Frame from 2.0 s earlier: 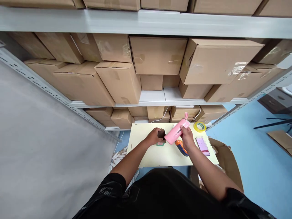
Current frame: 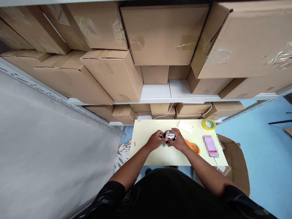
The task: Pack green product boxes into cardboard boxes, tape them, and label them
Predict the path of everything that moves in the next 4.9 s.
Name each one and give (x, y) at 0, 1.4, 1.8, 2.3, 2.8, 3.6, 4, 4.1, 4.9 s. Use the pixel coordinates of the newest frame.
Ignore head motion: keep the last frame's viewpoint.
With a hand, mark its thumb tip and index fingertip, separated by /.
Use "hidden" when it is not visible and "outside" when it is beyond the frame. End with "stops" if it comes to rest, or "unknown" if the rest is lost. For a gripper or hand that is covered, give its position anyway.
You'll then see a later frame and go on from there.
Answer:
green and white product box: (166, 139) (169, 140) (168, 139) (168, 140) (148, 127) (144, 121) stops
left hand: (167, 140)/(164, 136) (165, 142)/(168, 138) (166, 142)/(166, 133) (168, 148)/(163, 139) (148, 135)/(145, 125) (141, 151)/(142, 149) (148, 161)/(147, 160) (151, 162)/(149, 160) outside
right hand: (169, 141)/(169, 132) (172, 143)/(171, 138) (171, 141)/(172, 136) (170, 147)/(169, 139) (152, 135)/(151, 126) (163, 146)/(165, 143) (172, 149)/(172, 147) (173, 149)/(172, 147) (157, 185)/(155, 177)

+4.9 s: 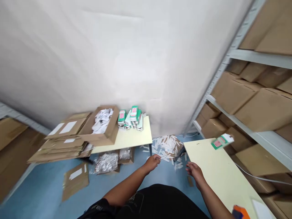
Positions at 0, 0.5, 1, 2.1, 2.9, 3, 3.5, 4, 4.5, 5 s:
small cardboard box with white labels: (68, 127) (68, 127) (68, 127) hidden (50, 114) (52, 111) (77, 111) (115, 118) (159, 144) (179, 147)
left hand: (161, 161)/(161, 159) (118, 164)/(119, 163) (91, 157)/(93, 156) unknown
right hand: (187, 164)/(187, 163) (142, 158)/(145, 157) (116, 139)/(119, 138) (82, 126)/(89, 127) (58, 126)/(69, 123) (50, 121)/(66, 116) (66, 117)/(77, 114) (107, 126)/(114, 122) (160, 151)/(164, 144) (194, 163)/(191, 164)

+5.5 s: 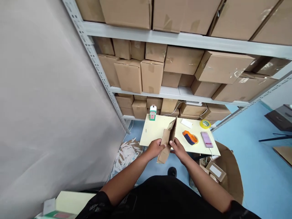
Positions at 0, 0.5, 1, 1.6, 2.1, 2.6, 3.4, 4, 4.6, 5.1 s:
small cardboard box with white labels: (167, 141) (175, 127) (173, 128) (175, 130) (175, 130) (175, 131) (172, 127) (171, 127) (171, 127) (171, 125)
left hand: (168, 145)/(166, 145) (168, 127)/(168, 129) (165, 123)/(162, 115) (164, 126)/(167, 121) (167, 137)/(168, 130) (166, 131)/(166, 125) (165, 124)/(165, 120) (164, 126)/(163, 121) (165, 125)/(162, 124) unknown
right hand: (171, 141)/(170, 138) (182, 132)/(180, 124) unknown

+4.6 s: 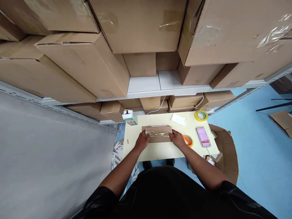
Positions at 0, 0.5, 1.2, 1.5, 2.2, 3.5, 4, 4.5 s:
orange and blue tape dispenser: (187, 141) (187, 141) (186, 136) (170, 133) (162, 133) stops
right hand: (169, 132)/(169, 133) (174, 129)/(173, 131) (186, 139)/(188, 142) (174, 134)/(176, 137) (166, 133)/(171, 134) (167, 134)/(171, 133) (165, 133)/(169, 132) (164, 133)/(168, 131)

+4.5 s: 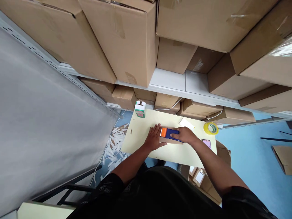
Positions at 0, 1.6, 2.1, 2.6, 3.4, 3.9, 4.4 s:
orange and blue tape dispenser: (169, 134) (193, 142) (189, 142) (192, 145) stops
left hand: (167, 144)/(163, 126) (164, 143)/(161, 125) (160, 135)/(160, 124) (158, 131)/(158, 131) (155, 129)/(153, 130) (155, 144)/(154, 134) (153, 135)/(152, 130)
right hand: (171, 135)/(174, 134) (189, 135)/(192, 139) (186, 144)/(189, 147) (179, 135)/(178, 136) (178, 138)/(178, 135) (176, 150)/(179, 141) (184, 147)/(182, 143)

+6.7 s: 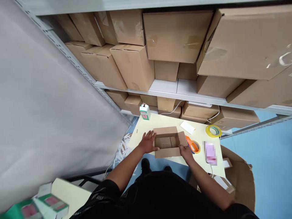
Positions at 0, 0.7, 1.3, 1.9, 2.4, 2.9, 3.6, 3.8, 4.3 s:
small cardboard box with white labels: (167, 142) (138, 162) outside outside outside outside outside outside (116, 191)
left hand: (159, 149)/(157, 134) (120, 184)/(123, 177) outside outside outside unknown
right hand: (179, 145)/(178, 150) (153, 153)/(157, 160) (95, 218)/(111, 216) outside outside outside outside outside (136, 185)/(141, 192)

